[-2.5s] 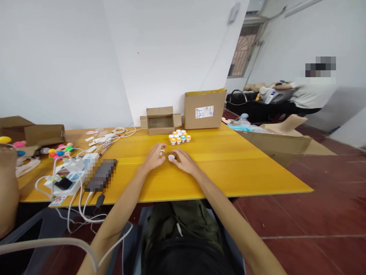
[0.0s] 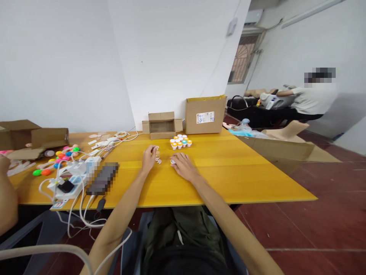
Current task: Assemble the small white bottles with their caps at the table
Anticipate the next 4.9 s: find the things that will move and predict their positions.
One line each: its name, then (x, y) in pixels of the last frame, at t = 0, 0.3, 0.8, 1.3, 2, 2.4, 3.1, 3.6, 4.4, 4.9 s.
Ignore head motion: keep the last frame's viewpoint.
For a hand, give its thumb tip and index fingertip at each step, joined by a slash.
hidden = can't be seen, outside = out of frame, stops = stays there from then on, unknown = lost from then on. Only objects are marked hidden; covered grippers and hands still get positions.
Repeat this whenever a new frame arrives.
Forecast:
small white bottle: (157, 149) (155, 148) (155, 146) (156, 148) (156, 149) (159, 153) (170, 158) stops
left hand: (156, 147)/(158, 150) (155, 145)/(155, 151) (158, 146)/(154, 149) (159, 146)/(156, 150) (158, 148)/(156, 152) (161, 152)/(159, 155) (172, 159)/(171, 158) (173, 159)/(172, 157) (173, 157)/(174, 156) (174, 159)/(175, 156)
right hand: (171, 164)/(167, 161) (159, 169)/(155, 166) (160, 168)/(158, 168) (158, 170)/(160, 170) (170, 165)/(170, 168) (168, 161)/(170, 164) (172, 155)/(175, 164) (173, 155)/(176, 162) (171, 158)/(171, 160) (172, 158)/(172, 159)

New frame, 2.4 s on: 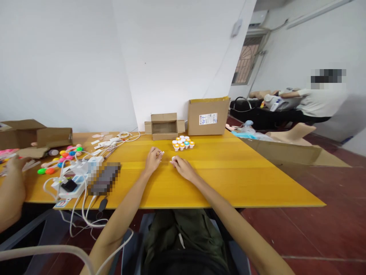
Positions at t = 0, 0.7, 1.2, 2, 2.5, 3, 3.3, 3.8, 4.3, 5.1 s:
small white bottle: (161, 154) (172, 159) stops
left hand: (163, 153)/(162, 156) (175, 160)/(174, 159) (175, 160)/(174, 158) (175, 158)/(176, 157) (176, 161)/(177, 157) (176, 160)/(178, 158) (176, 160)/(179, 160) (176, 159)/(177, 165) (177, 161)/(178, 158) (177, 161)/(177, 159)
right hand: (170, 162)/(172, 165) (174, 157)/(178, 165) (176, 156)/(178, 164) (173, 159)/(173, 161) (174, 159)/(174, 161) stops

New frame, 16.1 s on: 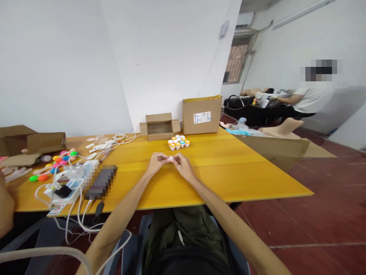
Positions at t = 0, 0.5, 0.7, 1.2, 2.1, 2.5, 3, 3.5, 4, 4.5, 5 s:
small white bottle: (170, 159) (170, 159) (170, 158) (170, 158) (170, 158) (170, 159) (170, 159) (169, 158) (155, 150) (153, 151) (155, 153)
left hand: (172, 161)/(167, 160) (171, 161)/(167, 160) (172, 161)/(168, 159) (171, 161)/(169, 159) (172, 159)/(170, 160) (172, 160)/(169, 161) (171, 159)/(169, 161) (172, 158)/(170, 157) (157, 148)/(156, 149) stops
right hand: (169, 160)/(172, 161) (169, 160)/(172, 161) (169, 159)/(171, 158) (169, 159)/(170, 160) (169, 159)/(170, 160) (170, 160)/(170, 161) (169, 160)/(170, 161) (170, 159)/(170, 157) (163, 168)/(160, 166) (156, 164)/(154, 164) (157, 169)/(153, 171)

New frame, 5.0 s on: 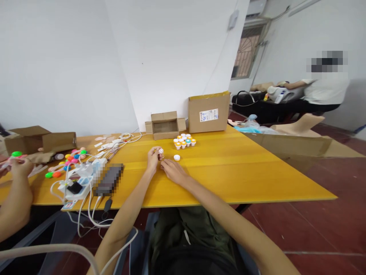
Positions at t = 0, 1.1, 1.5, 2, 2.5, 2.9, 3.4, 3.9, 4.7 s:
small white bottle: (161, 152) (171, 157) (173, 156) (172, 153) (174, 154) stops
left hand: (162, 147)/(161, 150) (173, 152)/(172, 155) (176, 154)/(173, 157) (174, 154)/(171, 156) (176, 156)/(172, 157) (176, 156)/(174, 159) stops
right hand: (163, 168)/(159, 169) (170, 158)/(171, 158) (173, 155)/(175, 156) (175, 153)/(177, 153) (174, 153)/(174, 153) (174, 153)/(173, 153) (174, 153)/(173, 153) (173, 154)/(173, 154) (173, 153)/(174, 156)

